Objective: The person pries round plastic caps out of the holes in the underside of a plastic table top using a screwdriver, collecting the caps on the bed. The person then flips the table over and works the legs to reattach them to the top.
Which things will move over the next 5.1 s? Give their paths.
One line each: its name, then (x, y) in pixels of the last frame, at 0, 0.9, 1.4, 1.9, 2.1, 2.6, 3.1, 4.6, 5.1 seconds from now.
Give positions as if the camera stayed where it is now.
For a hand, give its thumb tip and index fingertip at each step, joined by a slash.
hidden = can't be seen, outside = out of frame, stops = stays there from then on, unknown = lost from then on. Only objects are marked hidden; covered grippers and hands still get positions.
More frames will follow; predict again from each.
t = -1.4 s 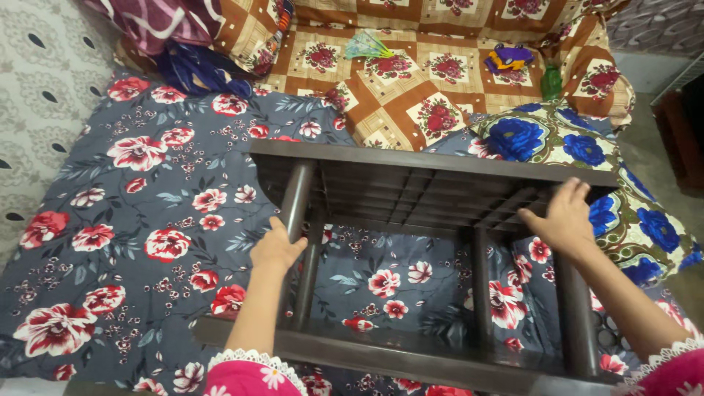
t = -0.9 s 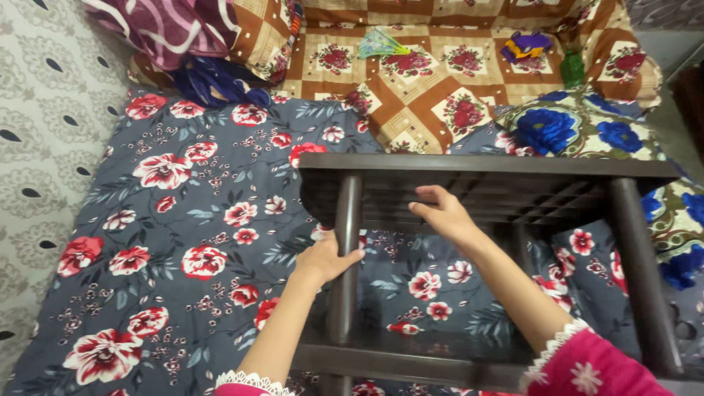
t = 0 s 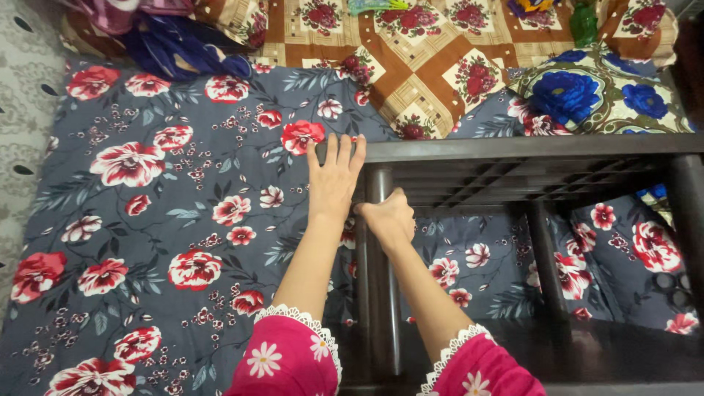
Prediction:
dark brown plastic table: (528, 236) (517, 226) (524, 222) (524, 221) (523, 219) (523, 220) (528, 222) (544, 210) (562, 218)
left hand: (346, 175)/(359, 132) (346, 175)/(364, 130) (339, 171)/(356, 123) (337, 170)/(354, 123) (334, 169)/(350, 122) (339, 172)/(355, 123) (339, 172)/(354, 126) (336, 214)/(319, 178) (403, 216)/(393, 219)
right hand: (353, 207)/(388, 198) (367, 215)/(370, 210) (375, 222)/(363, 209) (352, 210)/(385, 202) (352, 223)/(376, 204) (371, 231)/(357, 206) (362, 214)/(364, 206) (552, 218)/(560, 179) (666, 235)/(655, 188)

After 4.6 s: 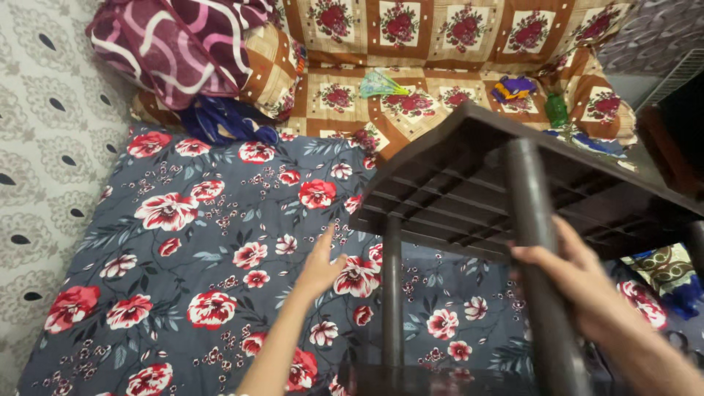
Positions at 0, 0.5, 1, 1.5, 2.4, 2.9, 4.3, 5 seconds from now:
dark brown plastic table: (517, 247) (541, 261) (560, 243) (538, 208) (497, 226) (542, 233) (621, 255) (482, 267)
left hand: (343, 256)/(330, 224) (404, 262)/(394, 266) (436, 236)/(428, 242) (414, 189)/(401, 201) (393, 193)/(381, 199) (457, 177)/(421, 175) (467, 173)/(490, 121) (468, 166)/(510, 111)
right hand: (522, 253)/(529, 224) (614, 267)/(605, 231) outside outside (644, 196)/(640, 194) (628, 195)/(624, 160) (626, 273)/(598, 234) (580, 262)/(581, 254)

